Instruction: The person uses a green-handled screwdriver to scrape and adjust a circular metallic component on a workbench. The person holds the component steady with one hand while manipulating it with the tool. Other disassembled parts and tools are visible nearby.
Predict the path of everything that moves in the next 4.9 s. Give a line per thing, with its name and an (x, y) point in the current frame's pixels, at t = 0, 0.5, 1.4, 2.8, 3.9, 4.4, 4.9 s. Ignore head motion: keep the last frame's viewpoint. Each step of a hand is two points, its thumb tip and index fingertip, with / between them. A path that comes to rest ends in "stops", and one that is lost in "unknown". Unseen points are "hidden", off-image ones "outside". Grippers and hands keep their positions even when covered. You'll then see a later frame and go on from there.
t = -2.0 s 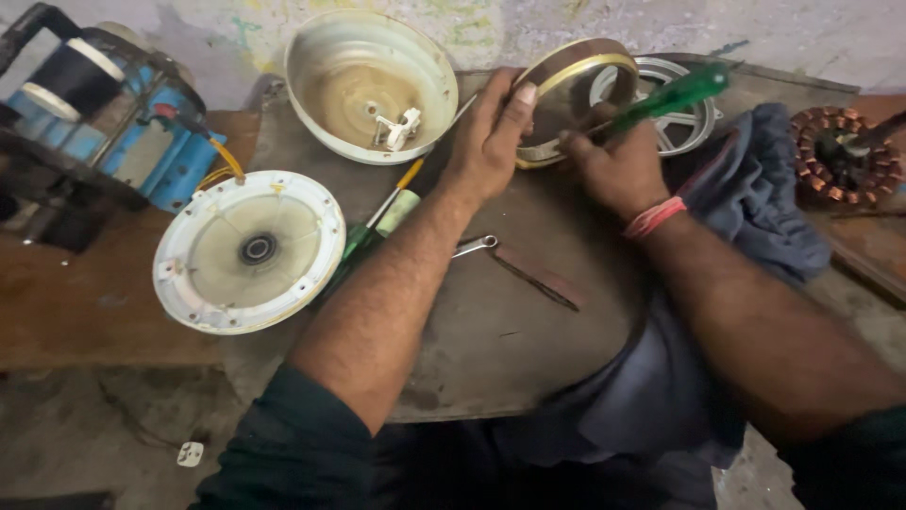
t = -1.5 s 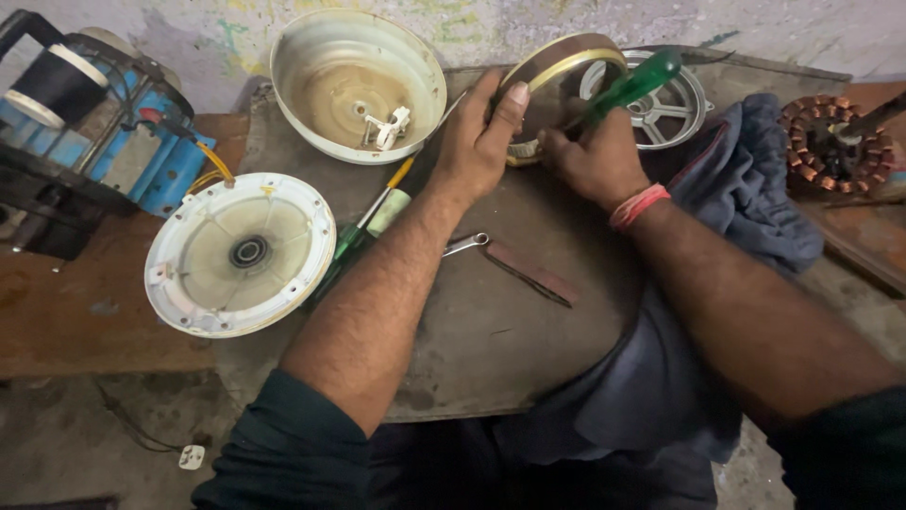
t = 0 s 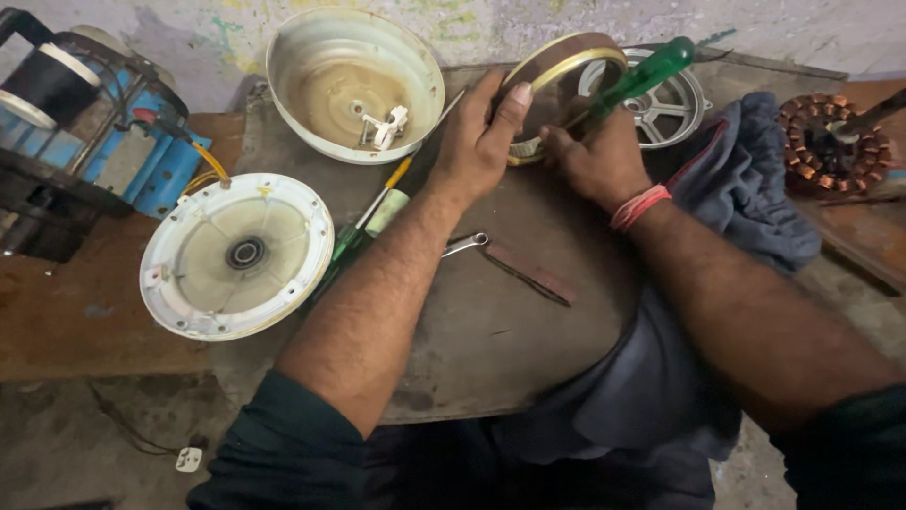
green-handled screwdriver: (617, 95) (606, 99) (610, 100) (608, 103) (601, 104) (596, 105) (590, 109)
right hand: (548, 133)/(559, 135) (545, 135)/(556, 129) (549, 141)/(559, 134) (536, 139)/(543, 145) (535, 140)/(546, 147) (532, 136)/(544, 117) (534, 145)/(538, 122)

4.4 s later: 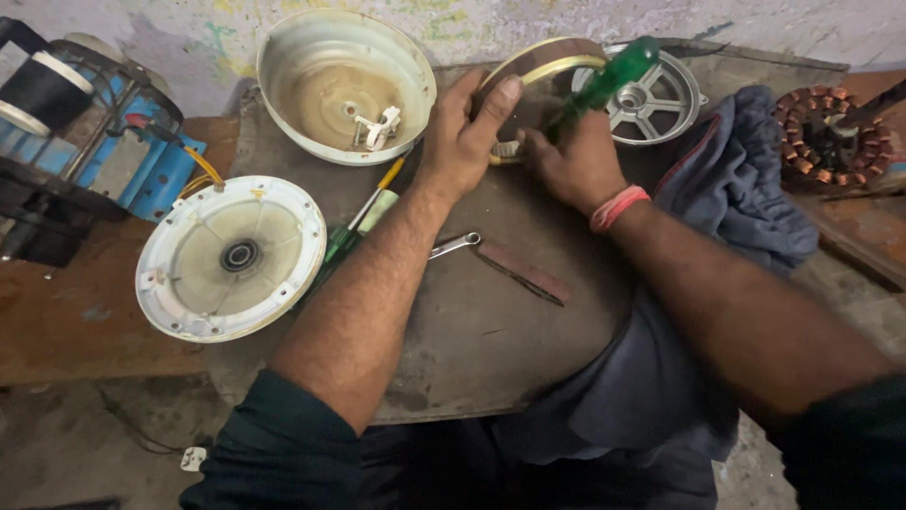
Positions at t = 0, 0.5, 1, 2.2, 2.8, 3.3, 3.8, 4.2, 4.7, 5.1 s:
green-handled screwdriver: (586, 98) (581, 102) (582, 97) (586, 99) (585, 96) (611, 90) (604, 93) (598, 92) (588, 87) (601, 89)
right hand: (523, 131)/(534, 111) (525, 139)/(529, 116) (523, 134)/(538, 127) (523, 141)/(537, 137) (525, 140)/(529, 122) (535, 129)/(543, 125) (529, 127)/(535, 116) (530, 133)/(540, 142) (529, 138)/(544, 135) (529, 131)/(538, 127)

